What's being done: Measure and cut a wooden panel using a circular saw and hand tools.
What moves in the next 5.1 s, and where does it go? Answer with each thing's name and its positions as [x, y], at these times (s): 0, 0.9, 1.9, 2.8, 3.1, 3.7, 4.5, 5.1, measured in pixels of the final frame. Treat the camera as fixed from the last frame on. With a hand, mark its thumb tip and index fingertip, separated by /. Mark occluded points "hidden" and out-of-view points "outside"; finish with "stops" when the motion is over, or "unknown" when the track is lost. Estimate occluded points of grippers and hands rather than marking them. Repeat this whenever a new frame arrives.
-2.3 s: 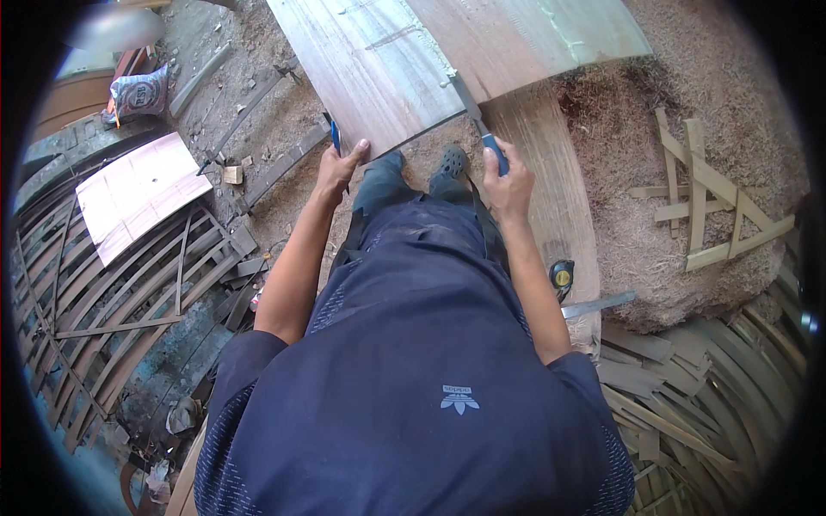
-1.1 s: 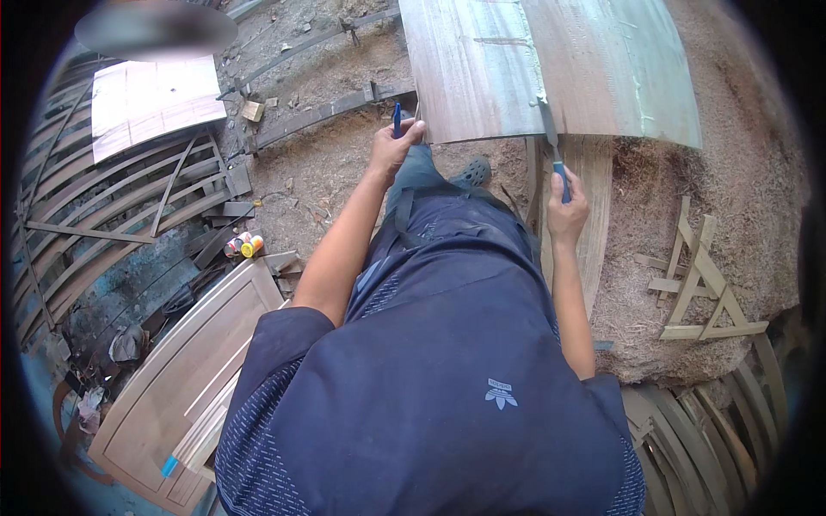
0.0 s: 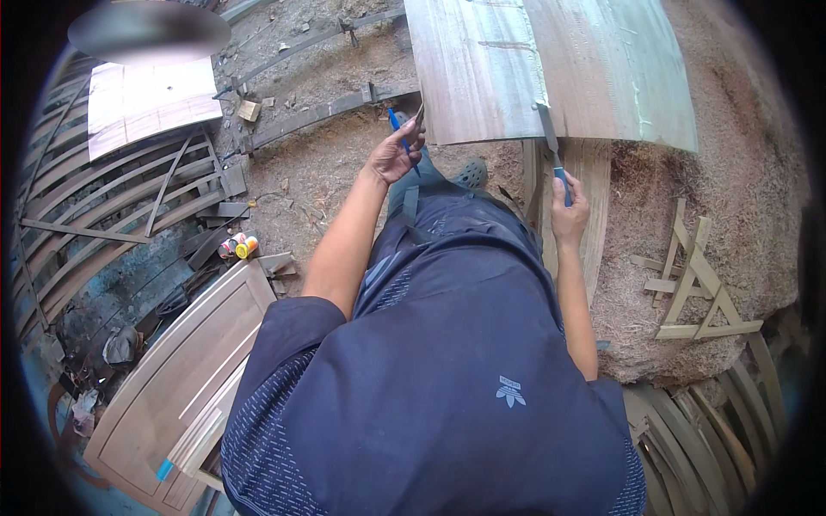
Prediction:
blue-handled chisel: [555, 152] [548, 154] [550, 127] [544, 115] [571, 103] [550, 128] [583, 108] [604, 224]
blue pen: [400, 133] [421, 135] [411, 94] [409, 96] [412, 97] [408, 97] [395, 99] outside
curled strip of dried glue: [541, 83] [541, 83] [541, 83] [541, 83] [541, 83] [541, 83] [541, 83] outside
left hand: [410, 121]/[416, 120] [438, 131]/[425, 121] [444, 93]/[430, 96] [443, 93]/[429, 95] [445, 93]/[430, 95] [442, 95]/[427, 98] [430, 93]/[408, 96] outside
right hand: [558, 179]/[562, 172] [549, 181]/[556, 172] [553, 156]/[560, 145] [544, 137]/[554, 131] [562, 133]/[558, 129] [555, 145]/[561, 144] [584, 146]/[583, 145] [584, 250]/[587, 251]

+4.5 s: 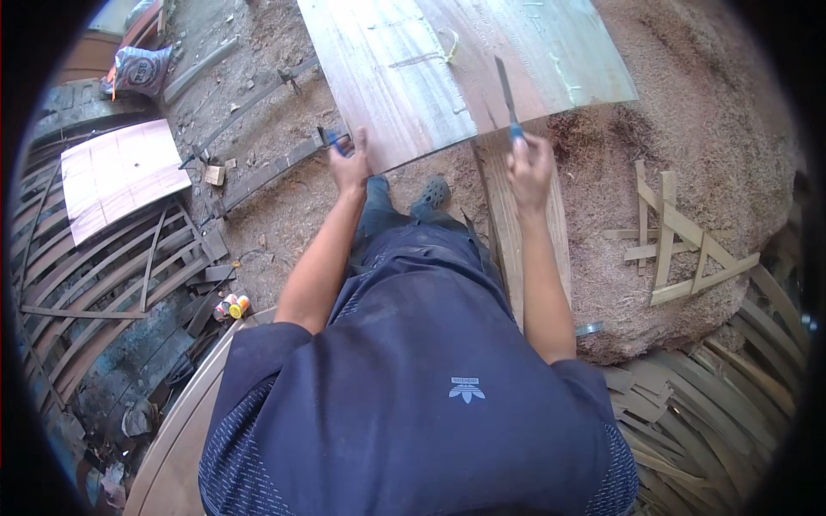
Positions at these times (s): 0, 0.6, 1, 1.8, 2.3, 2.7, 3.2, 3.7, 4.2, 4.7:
blue-handled chisel: [510, 106] [559, 214] [493, 196] [480, 170] [479, 164] [476, 160] [474, 145] [563, 185] [577, 219] [569, 159]
blue pen: [336, 142] [416, 6] [596, 74] [337, 117] [337, 114] [338, 115] [336, 118] [397, 81] [528, 157] [472, 26]
curled strip of dried glue: [452, 45] [429, 14] [660, 211] [619, 284] stops
left hand: [364, 129]/[348, 136] [429, 10]/[417, 15] [570, 83]/[584, 56] [368, 108]/[357, 114] [370, 109]/[356, 115] [368, 109]/[355, 114] [369, 109]/[354, 114] [414, 96]/[392, 79] [521, 147]/[533, 134] [492, 42]/[468, 19]
right hand: [519, 143]/[519, 142] [544, 244]/[548, 244] [498, 226]/[504, 225] [489, 197]/[496, 191] [485, 191]/[492, 187] [483, 191]/[489, 188] [488, 169]/[495, 162] [559, 218]/[560, 216] [567, 242]/[567, 241] [570, 184]/[574, 182]

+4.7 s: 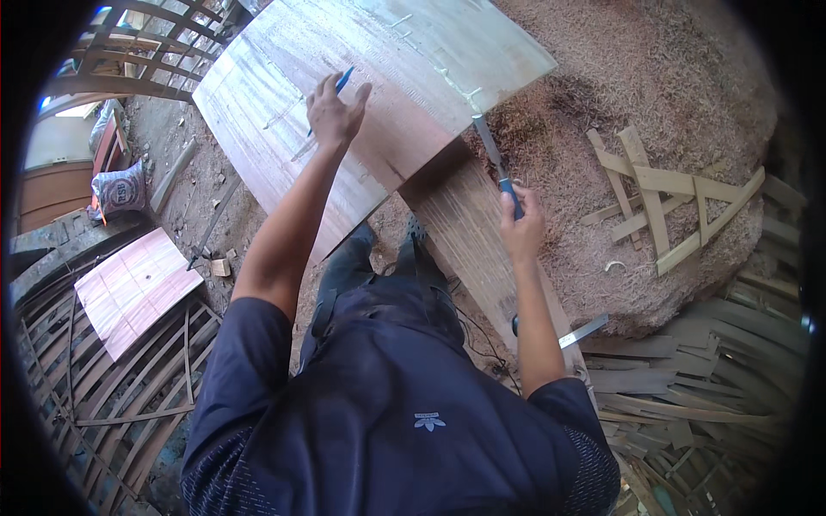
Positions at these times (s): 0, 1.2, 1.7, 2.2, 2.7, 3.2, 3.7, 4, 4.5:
blue-handled chisel: [498, 166] [473, 163] [482, 149] [485, 166] [526, 155] [511, 132] [495, 20] [402, 30] [402, 24]
blue pen: [343, 80] [250, 196] [252, 189] [248, 192] [251, 197] stops
left hand: [368, 86]/[338, 74] [265, 163]/[272, 189] [268, 167]/[271, 194] [265, 167]/[271, 194] [263, 167]/[270, 197] [261, 169]/[267, 193] [268, 173]/[275, 190] stops
right hand: [507, 194]/[513, 189] [470, 193]/[479, 193] [478, 178]/[482, 181] [490, 194]/[497, 191] [539, 183]/[543, 178] [536, 165]/[538, 155] outside outside outside

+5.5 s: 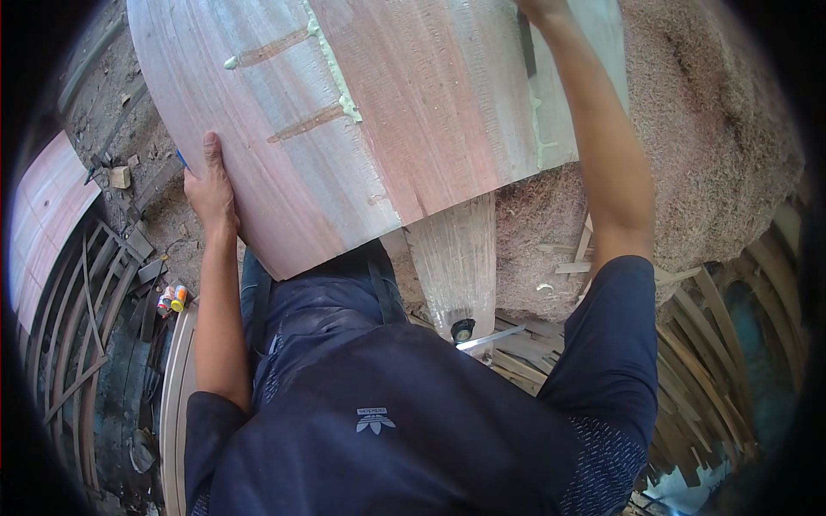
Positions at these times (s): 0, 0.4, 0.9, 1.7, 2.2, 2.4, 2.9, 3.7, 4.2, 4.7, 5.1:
blue-handled chisel: [527, 36] [512, 32] [526, 48] [526, 65] [530, 72] [530, 80] [623, 129] [518, 194] [487, 229] [492, 209] [506, 215]
left hand: [208, 140]/[206, 150] [206, 137]/[208, 145] [212, 139]/[208, 149] [210, 136]/[209, 146] [210, 133]/[210, 144] [210, 133]/[209, 144] [207, 132]/[210, 139] [224, 157]/[213, 153] [218, 142]/[205, 161] [218, 136]/[202, 166] [222, 136]/[208, 164]
right hand: outside outside outside outside outside outside [681, 96]/[672, 84] [512, 232]/[510, 218] [466, 256]/[489, 240] [468, 237]/[492, 224] [499, 244]/[512, 226]

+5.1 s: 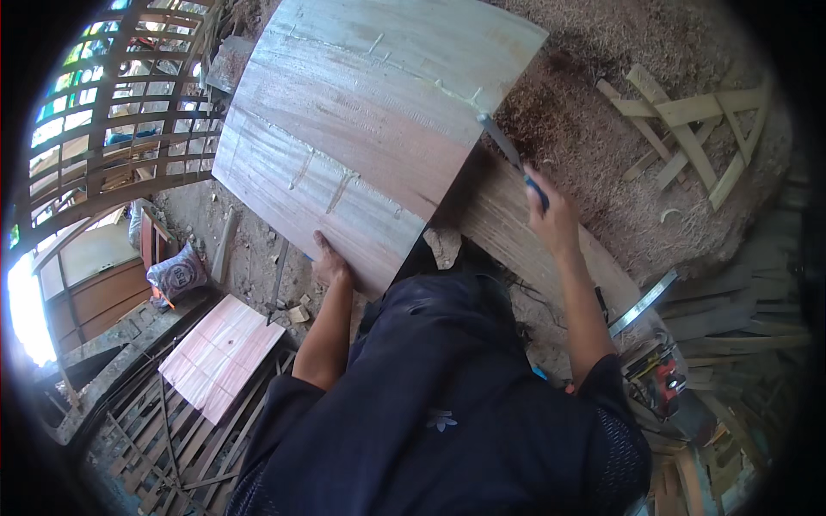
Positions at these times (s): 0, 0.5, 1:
blue-handled chisel: [515, 161] [536, 148] [530, 134]
right hand: [533, 189]/[529, 166] [556, 165]/[546, 146] [551, 160]/[543, 143]

